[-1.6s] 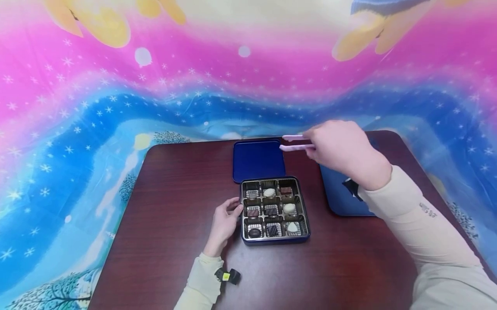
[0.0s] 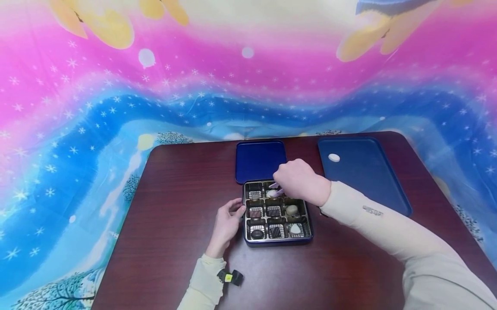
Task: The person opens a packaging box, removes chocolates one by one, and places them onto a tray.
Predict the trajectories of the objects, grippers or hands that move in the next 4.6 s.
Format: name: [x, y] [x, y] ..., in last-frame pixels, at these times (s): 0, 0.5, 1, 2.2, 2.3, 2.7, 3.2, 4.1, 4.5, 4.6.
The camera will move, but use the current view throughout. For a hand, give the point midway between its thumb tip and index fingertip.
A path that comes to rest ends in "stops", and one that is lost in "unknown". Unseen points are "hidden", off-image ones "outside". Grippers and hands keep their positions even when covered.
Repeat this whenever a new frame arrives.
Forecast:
small pink tongs: [277, 189] [275, 193] [273, 194] hidden hidden hidden hidden [275, 188] [279, 175] [283, 171]
white oval chocolate: [272, 194] [272, 194] [272, 194] [272, 194] [272, 194] [269, 193] [270, 193] [270, 187] [272, 178] [275, 174]
right hand: [288, 187] [280, 190] [276, 193] [274, 192] [275, 192] [274, 192] [274, 192] [283, 185] [294, 174] [298, 170]

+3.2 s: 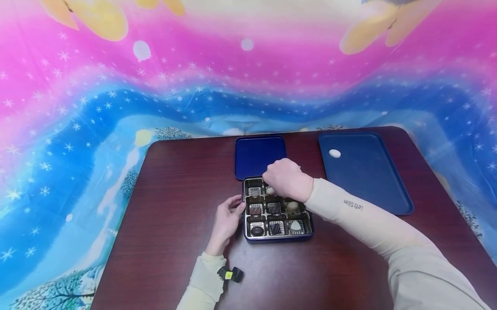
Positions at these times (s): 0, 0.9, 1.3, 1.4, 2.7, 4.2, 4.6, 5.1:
small pink tongs: hidden [276, 185] [280, 173] [284, 168] [340, 151] [344, 164] stops
white oval chocolate: [270, 190] [271, 184] [273, 176] [276, 171] [332, 153] [337, 165] stops
right hand: [275, 189] [284, 183] [295, 172] [300, 167] [350, 154] [350, 165] stops

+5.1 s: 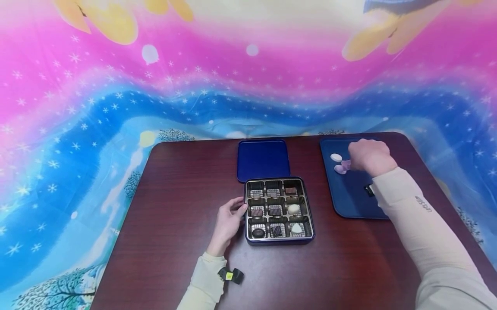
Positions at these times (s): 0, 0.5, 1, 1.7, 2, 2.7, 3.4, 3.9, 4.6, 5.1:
small pink tongs: [345, 166] [342, 156] [330, 151] [305, 169] [298, 179] [295, 188] [292, 190] [293, 190] [297, 188] [297, 183]
right hand: [353, 167] [352, 159] [344, 158] [320, 172] [312, 180] [308, 184] [302, 185] [304, 185] [311, 183] [314, 182]

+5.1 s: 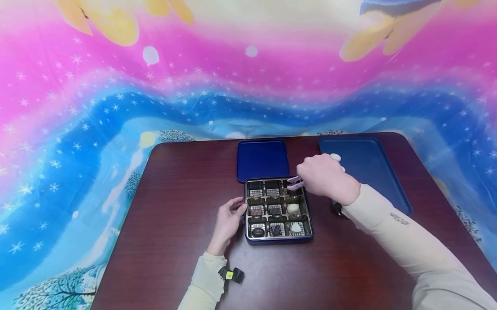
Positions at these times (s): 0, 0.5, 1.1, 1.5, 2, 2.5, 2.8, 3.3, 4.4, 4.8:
small pink tongs: [296, 183] [299, 176] [308, 167] [321, 161] [338, 160] [345, 167] [348, 170] [348, 173] [348, 178] [353, 169]
brown rectangular chocolate: [290, 184] [292, 179] [299, 169] [311, 164] [326, 164] [335, 170] [338, 173] [339, 175] stops
right hand: [313, 181] [314, 177] [321, 170] [336, 165] [350, 163] [358, 169] [359, 172] [359, 175] [359, 181] [364, 175]

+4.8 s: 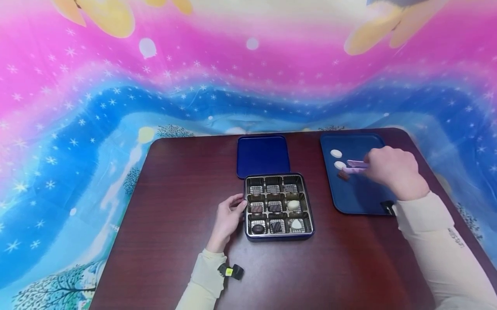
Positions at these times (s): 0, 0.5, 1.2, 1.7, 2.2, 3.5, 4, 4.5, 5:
small pink tongs: [356, 167] [337, 160] [278, 184] [264, 202] [260, 206] hidden hidden hidden hidden
right hand: [368, 173] [349, 164] [291, 186] [277, 204] [274, 204] [259, 202] stops

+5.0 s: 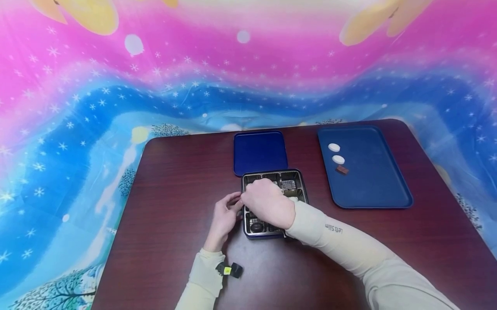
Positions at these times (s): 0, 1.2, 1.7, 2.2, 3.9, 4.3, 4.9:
small pink tongs: hidden [256, 203] [266, 191] [286, 180] [350, 169] [350, 176] [351, 180]
rounded brown chocolate: hidden [252, 202] [261, 190] [277, 178] [341, 170] [343, 177] [344, 179]
right hand: [256, 203] [268, 200] [282, 191] [299, 183] [361, 174] [362, 181] [361, 184]

